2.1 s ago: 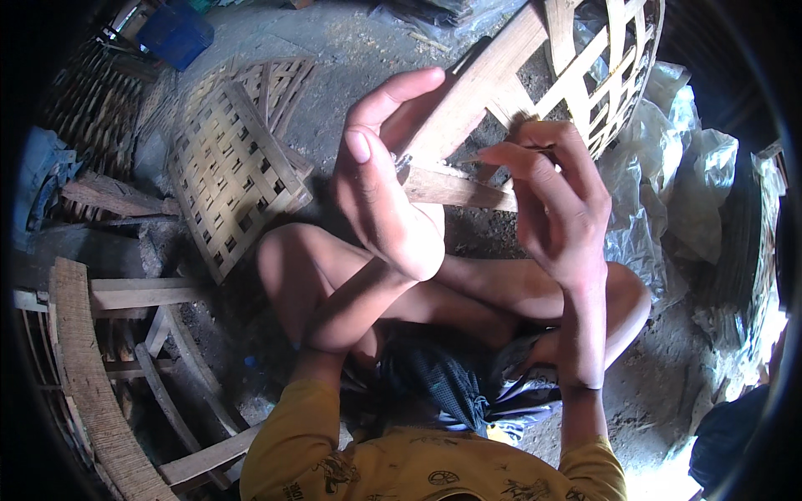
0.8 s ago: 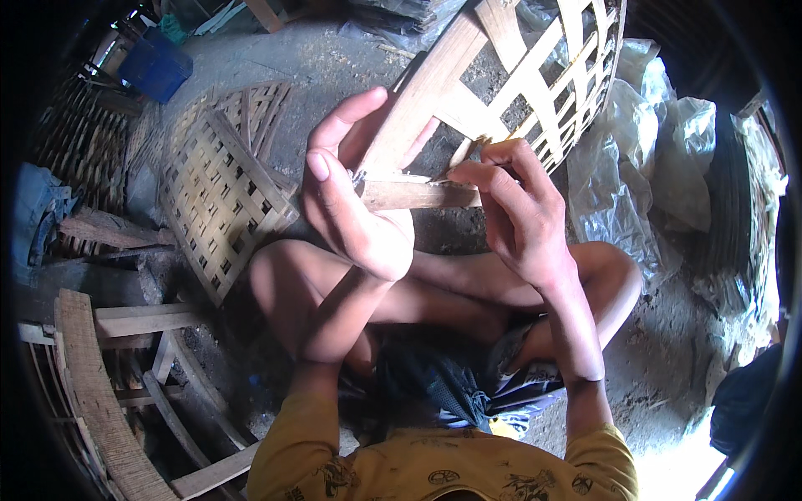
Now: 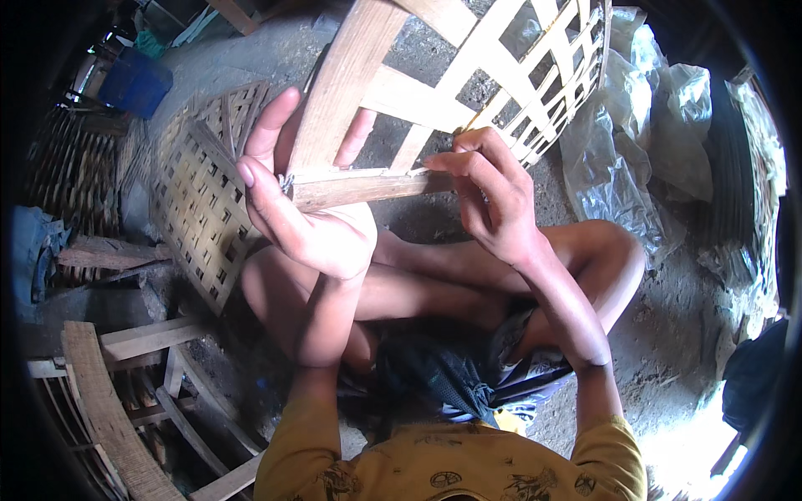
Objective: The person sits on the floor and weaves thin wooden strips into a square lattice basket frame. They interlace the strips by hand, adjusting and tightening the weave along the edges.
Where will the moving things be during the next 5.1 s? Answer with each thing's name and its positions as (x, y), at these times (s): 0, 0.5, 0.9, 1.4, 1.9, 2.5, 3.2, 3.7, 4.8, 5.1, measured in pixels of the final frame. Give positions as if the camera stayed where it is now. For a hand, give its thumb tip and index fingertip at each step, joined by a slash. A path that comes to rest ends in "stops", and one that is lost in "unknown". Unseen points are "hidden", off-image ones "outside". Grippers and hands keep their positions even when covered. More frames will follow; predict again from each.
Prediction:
woven bamboo lattice panel: (501, 63) (490, 65) (521, 72) (507, 67) (493, 48) (488, 43) (523, 68) (530, 86) (511, 68) (495, 63)
small thin wooden stick: (426, 169) (456, 153) (408, 170) (422, 173) (455, 140) (519, 134) (488, 161) (491, 170) (484, 170) (478, 164)
left hand: (222, 174)/(276, 91) (218, 170)/(269, 95) (227, 181)/(289, 95) (262, 180)/(315, 94) (381, 132)/(347, 71) (404, 141)/(348, 76) (376, 153)/(361, 130) (363, 147)/(356, 134) (358, 159)/(347, 143) (340, 134)/(334, 127)
right hand: (458, 186)/(431, 162) (491, 169)/(461, 147) (441, 183)/(415, 162) (421, 182)/(426, 163) (462, 144)/(470, 143) (479, 136)/(503, 125) (457, 151)/(474, 137) (459, 162)/(478, 149) (457, 163)/(467, 137) (456, 157)/(470, 143)

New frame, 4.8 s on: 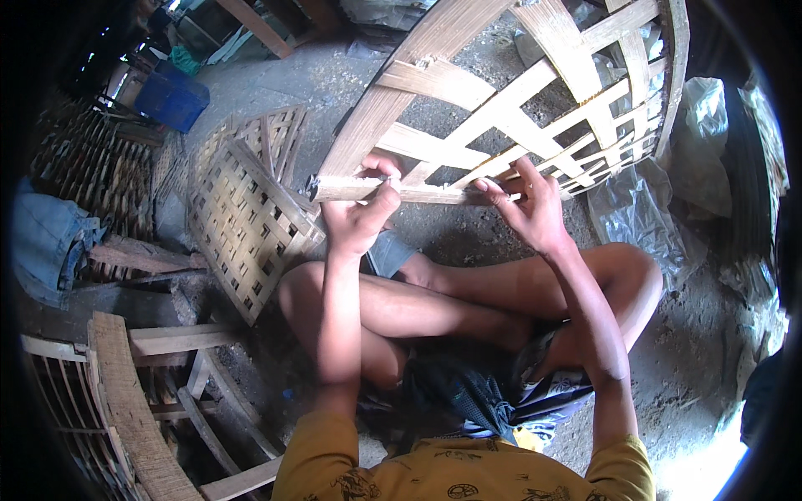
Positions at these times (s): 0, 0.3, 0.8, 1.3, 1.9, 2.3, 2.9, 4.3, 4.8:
woven bamboo lattice panel: (533, 100) (518, 95) (520, 91) (531, 97) (527, 91) (492, 97) (492, 96) (516, 105) (523, 112)
small thin wooden stick: (511, 197) (506, 191) (513, 188) (519, 195) (514, 189) (545, 201) (476, 189) (458, 206) (432, 210)
left hand: (396, 186)/(386, 171) (380, 162)/(374, 155) (399, 186)/(387, 171) (412, 192)/(396, 176) (293, 139)/(324, 93) (335, 143)/(376, 113) (338, 152)/(382, 116) (336, 169)/(372, 128) (330, 171)/(368, 129)
right hand: (486, 190)/(495, 166) (485, 185)/(498, 171) (488, 181)/(504, 167) (489, 184)/(506, 171) (493, 182)/(504, 162) (548, 204)/(533, 156) (492, 192)/(481, 180) (457, 220)/(462, 197) (459, 232)/(448, 204)

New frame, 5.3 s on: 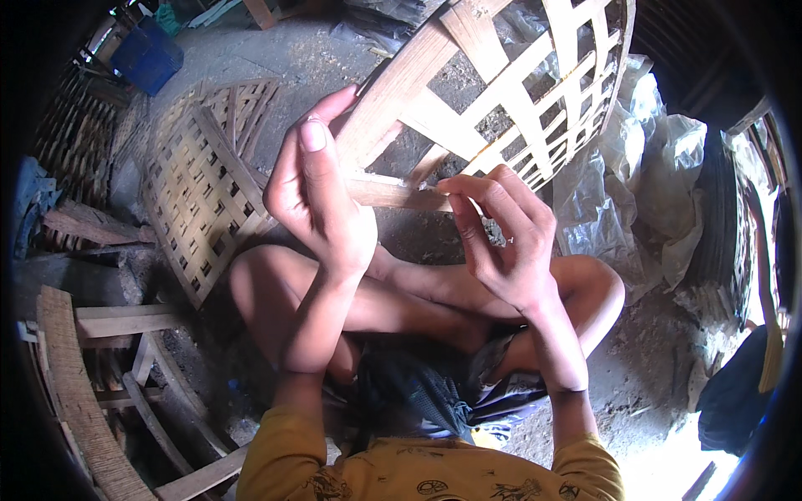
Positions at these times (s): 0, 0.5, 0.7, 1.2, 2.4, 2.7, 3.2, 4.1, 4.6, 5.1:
woven bamboo lattice panel: (516, 94) (529, 103) (526, 101) (531, 99) (525, 106) (541, 111) (540, 114) (537, 119) (543, 125) (542, 125)
small thin wooden stick: (436, 189) (422, 194) (425, 189) (434, 176) (472, 203) (455, 193) (455, 188) (448, 195) stops
left hand: (303, 125)/(347, 90) (310, 134)/(347, 100) (317, 132)/(367, 96) (324, 140)/(366, 104) (323, 122)/(369, 88) (325, 130)/(371, 93) (319, 127)/(365, 93) (292, 124)/(337, 87) (291, 131)/(340, 94) (293, 124)/(338, 88)
right hand: (467, 198)/(451, 183) (444, 206)/(431, 188) (444, 199)/(460, 166) (462, 205)/(435, 180) (469, 217)/(474, 211) (457, 200)/(453, 192) (457, 186)/(453, 186) (467, 203)/(458, 192) (456, 205)/(448, 194) (469, 201)/(457, 192)

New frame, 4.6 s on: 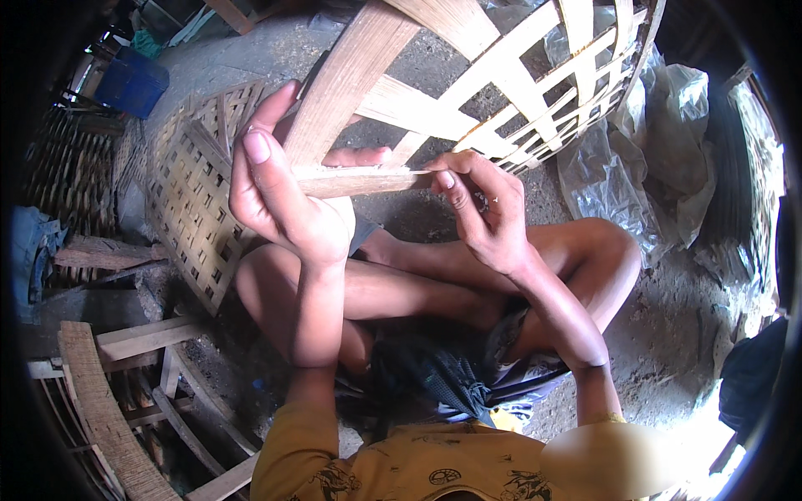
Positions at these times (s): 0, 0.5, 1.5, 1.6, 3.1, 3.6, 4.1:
woven bamboo lattice panel: (514, 78) (513, 78) (513, 90) (512, 91) (505, 87) (511, 87) (490, 75)
small thin wooden stick: (429, 172) (429, 168) (428, 177) (427, 178) (420, 175) (413, 184) (411, 168)
left hand: (242, 136)/(292, 88) (241, 130)/(289, 83) (232, 145)/(280, 94) (233, 145)/(282, 93) (226, 144)/(250, 110) (228, 155)/(251, 119) (233, 153)/(254, 118)
right hand: (441, 179)/(431, 169) (453, 173)/(439, 165) (456, 187)/(445, 179) (456, 188)/(444, 181) (443, 186)/(435, 173) (421, 192)/(421, 184) (428, 179)/(410, 168)

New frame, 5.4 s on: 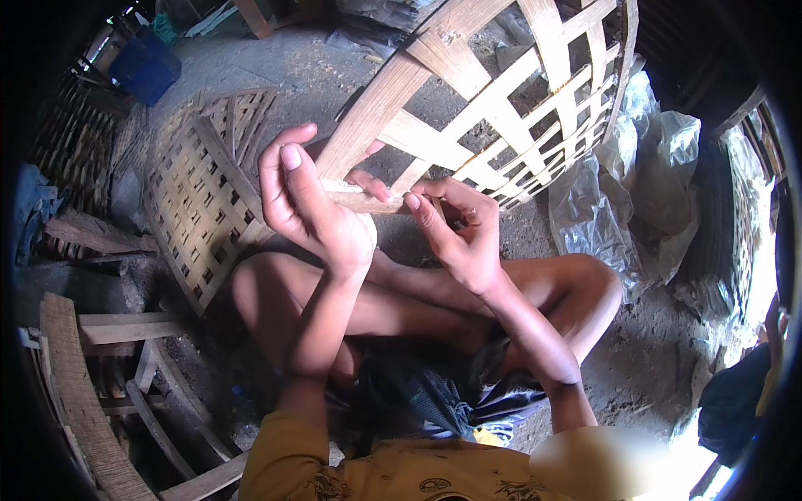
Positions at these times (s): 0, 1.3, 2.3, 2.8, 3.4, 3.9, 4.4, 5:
small thin wooden stick: (414, 197) (420, 199) (423, 198) (432, 196) (404, 195) (420, 188) (428, 195) (425, 185)
left hand: (285, 148)/(305, 123) (273, 150)/(296, 125) (270, 149)/(293, 124) (277, 148)/(299, 125) (274, 147)/(297, 125) (277, 146)/(299, 123) (273, 146)/(297, 125) (271, 138)/(291, 118)
right hand: (412, 200)/(411, 197) (431, 212)/(423, 198) (437, 206)/(433, 198) (449, 204)/(440, 192) (429, 203)/(419, 193) (424, 200)/(426, 188) (407, 197)/(403, 201) (414, 190)/(413, 195)

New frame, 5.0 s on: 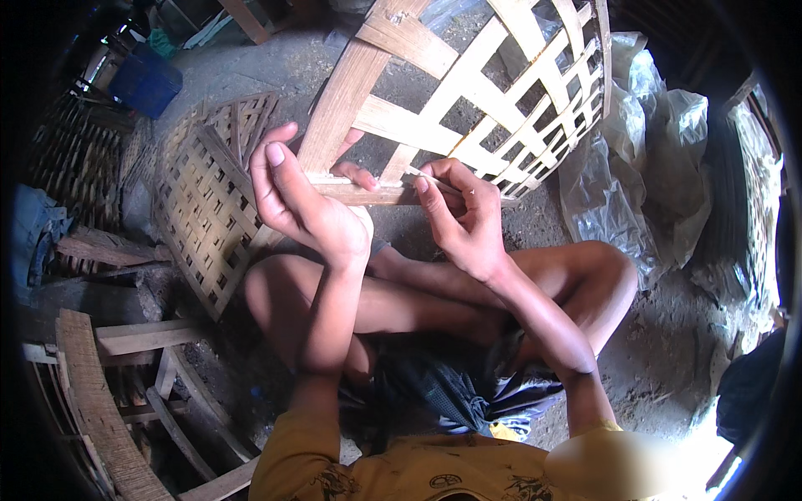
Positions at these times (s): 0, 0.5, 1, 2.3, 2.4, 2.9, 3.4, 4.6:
small thin wooden stick: (429, 178) (428, 181) (442, 173) (445, 179) (446, 177) (442, 189) (442, 174) (446, 186)
right hand: (418, 183)/(417, 189) (405, 187)/(397, 183) (428, 181)/(417, 187) (439, 186)/(447, 206) (440, 184)/(448, 201) (457, 197)/(455, 185) (456, 188)/(453, 172) (459, 192)/(458, 184)

